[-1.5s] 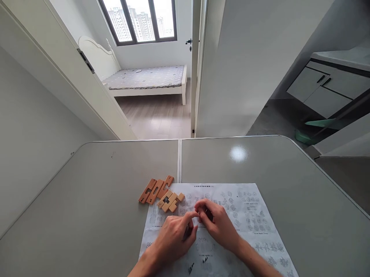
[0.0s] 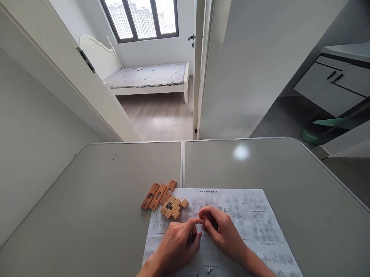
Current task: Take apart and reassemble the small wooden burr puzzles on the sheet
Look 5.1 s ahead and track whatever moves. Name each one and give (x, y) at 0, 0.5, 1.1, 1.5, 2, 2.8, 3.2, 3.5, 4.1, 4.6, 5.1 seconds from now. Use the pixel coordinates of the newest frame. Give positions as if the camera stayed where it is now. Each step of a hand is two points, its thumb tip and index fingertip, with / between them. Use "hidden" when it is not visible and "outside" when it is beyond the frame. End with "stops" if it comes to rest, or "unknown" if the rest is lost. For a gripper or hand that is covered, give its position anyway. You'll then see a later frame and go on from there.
reddish wooden slat with notched slot: (150, 195) (150, 195) (152, 193) (152, 193) (152, 191) (157, 184) (160, 181) (159, 180) stops
reddish wooden slat with oval slot: (158, 196) (158, 196) (158, 196) (158, 196) (160, 193) (162, 188) (164, 186) (165, 184) stops
left hand: (196, 234)/(202, 227) (196, 234)/(202, 227) (153, 199)/(152, 198) (151, 198)/(150, 197) (155, 195)/(151, 198) (159, 188)/(158, 192) (162, 184)/(158, 185) (165, 187)/(157, 176) (167, 190)/(160, 179) stops

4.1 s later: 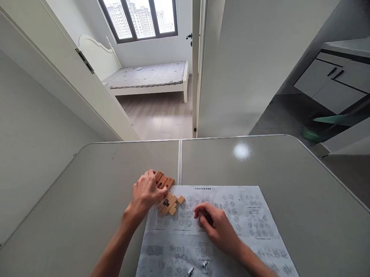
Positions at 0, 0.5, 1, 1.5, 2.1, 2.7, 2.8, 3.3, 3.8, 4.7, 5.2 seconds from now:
reddish wooden slat with notched slot: (158, 177) (158, 176) (159, 176) (159, 176) (157, 177) hidden hidden hidden hidden hidden (204, 218)
reddish wooden slat with oval slot: (162, 182) (162, 181) (162, 181) (162, 181) (161, 179) (159, 180) (159, 180) (158, 181) (159, 184) (186, 207) (198, 215)
reddish wooden slat with notched slot: (168, 184) (169, 183) (169, 184) (168, 184) (166, 183) (164, 182) (164, 183) (164, 184) (164, 184) (197, 203) (212, 208)
left hand: (164, 187)/(157, 177) (164, 187)/(158, 177) (164, 187)/(157, 179) (164, 187)/(157, 177) (160, 186)/(158, 181) (158, 184)/(159, 180) (158, 183)/(160, 179) (161, 181)/(159, 179) (163, 183)/(159, 188) (196, 201)/(190, 204) (210, 199)/(212, 208)
right hand: (200, 214)/(195, 217) (200, 215)/(195, 217) (200, 215)/(195, 217) (200, 215)/(196, 217) (200, 215)/(195, 217) (200, 215)/(195, 218) (200, 215)/(195, 218) (200, 215)/(196, 218) (200, 215)/(195, 217) (212, 204)/(202, 203) (218, 197)/(214, 205)

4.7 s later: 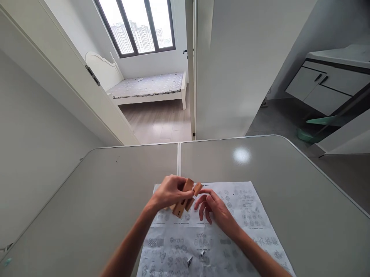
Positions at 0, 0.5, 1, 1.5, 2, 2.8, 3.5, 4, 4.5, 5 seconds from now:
reddish wooden slat with notched slot: hidden (199, 207) (200, 192) (196, 191) (202, 192) (203, 199) (209, 201) (210, 203) (208, 202) (208, 200)
reddish wooden slat with oval slot: (183, 198) (194, 205) (194, 198) (193, 195) (194, 199) (193, 197) (195, 199) (197, 201) (199, 202) (200, 199)
reddish wooden slat with notched slot: (194, 196) (208, 202) (211, 198) (219, 192) (210, 201) (219, 196) (223, 194) (223, 196) (218, 197) (219, 197)
left hand: (192, 194)/(187, 197) (204, 191)/(207, 200) (192, 180)/(203, 180) (191, 184)/(201, 180) (191, 186)/(197, 181) (188, 186)/(194, 178) (194, 190)/(196, 180) (197, 192)/(199, 182) (199, 193)/(200, 181) (198, 190)/(205, 186)
right hand: (206, 195)/(198, 197) (212, 190)/(209, 198) (215, 186)/(209, 191) (211, 190)/(213, 196) (200, 198)/(201, 203) (207, 199)/(205, 200) (213, 203)/(210, 202) (212, 205)/(211, 204) (206, 204)/(206, 203) (206, 201)/(206, 198)

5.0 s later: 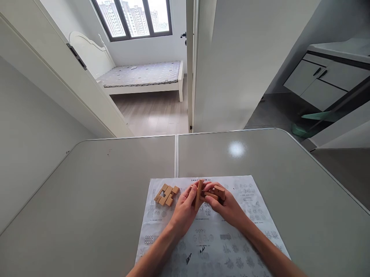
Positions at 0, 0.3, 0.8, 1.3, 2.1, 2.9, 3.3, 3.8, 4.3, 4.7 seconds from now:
reddish wooden slat with notched slot: (208, 195) (206, 197) (205, 201) (208, 205) (214, 219) (211, 221) (206, 211) (203, 210) (203, 213) (205, 217)
reddish wooden slat with oval slot: (199, 195) (198, 195) (198, 195) (201, 198) (205, 205) (202, 208) (199, 201) (199, 195) (201, 195) (202, 200)
reddish wooden slat with notched slot: (219, 192) (219, 193) (229, 190) (220, 189) (215, 202) (212, 203) (208, 193) (208, 195) (201, 201) (203, 207)
left hand: (197, 186)/(205, 182) (196, 185)/(204, 182) (196, 185)/(205, 188) (201, 187)/(209, 192) (211, 197)/(212, 205) (210, 197)/(210, 206) (201, 191)/(207, 191) (199, 188)/(204, 190) (197, 187)/(204, 192) (199, 191)/(209, 193)
right hand: (206, 197)/(205, 194) (211, 191)/(207, 190) (232, 173)/(219, 180) (220, 181)/(219, 194) (218, 197)/(217, 203) (214, 197)/(213, 198) (213, 186)/(211, 191) (213, 189)/(210, 194) (208, 194)/(207, 197) (208, 197)/(213, 200)

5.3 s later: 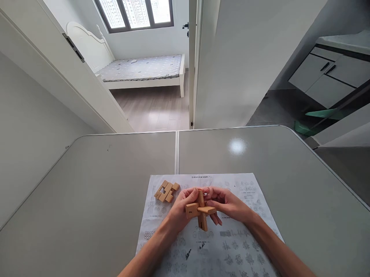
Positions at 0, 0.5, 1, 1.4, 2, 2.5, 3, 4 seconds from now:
reddish wooden slat with notched slot: (202, 218) (204, 217) (235, 167) (243, 169) (249, 170) stops
reddish wooden slat with oval slot: (201, 202) (200, 210) (234, 165) (242, 167) (249, 169) stops
reddish wooden slat with notched slot: (200, 210) (201, 213) (235, 167) (243, 170) (248, 170) stops
pale notched wooden block: (161, 189) (161, 189) (161, 189) (161, 189) (161, 189) (161, 189) (161, 191) (186, 195)
pale wooden block with small notch: (165, 192) (165, 192) (165, 192) (165, 192) (165, 192) (165, 192) (165, 192) (192, 196)
pale notched wooden block: (172, 192) (172, 192) (172, 192) (172, 192) (172, 192) (172, 192) (172, 192) (198, 197)
left hand: (197, 189)/(210, 197) (191, 178)/(209, 191) (196, 181)/(208, 185) (197, 184)/(207, 187) (199, 184)/(207, 188) (207, 192)/(215, 198) (170, 199)/(163, 185) (194, 210)/(196, 182)
right hand: (207, 203)/(211, 205) (210, 220)/(209, 229) (228, 172)/(223, 172) (235, 170)/(232, 170) (240, 169)/(234, 171) (223, 176)/(221, 182) (212, 183)/(212, 189) (200, 208)/(195, 186)

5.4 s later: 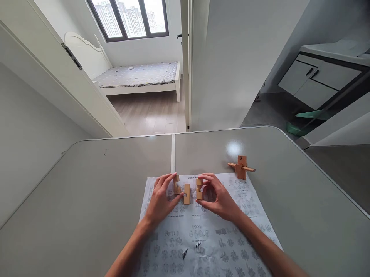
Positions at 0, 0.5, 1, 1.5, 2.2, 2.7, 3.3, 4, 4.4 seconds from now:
pale notched wooden block: (176, 185) (181, 188) (178, 185) (180, 190) (190, 189) (188, 206) (185, 197) (181, 192) (183, 194)
pale notched wooden block: (199, 189) (199, 190) (200, 189) (189, 207) (195, 209) (194, 196) (202, 188) (198, 187) (194, 203)
left hand: (180, 192)/(178, 174) (182, 197)/(183, 178) (182, 196)/(177, 174) (178, 198)/(180, 175) (187, 208)/(186, 185) (194, 215)/(193, 219) (181, 192)/(185, 195) (175, 185)/(185, 181) (179, 189)/(189, 186)
right hand: (197, 200)/(197, 180) (201, 200)/(195, 179) (199, 199)/(197, 179) (190, 218)/(188, 192) (198, 233)/(188, 197) (188, 218)/(188, 196) (205, 188)/(202, 183) (205, 187)/(196, 188) (203, 191)/(197, 201)

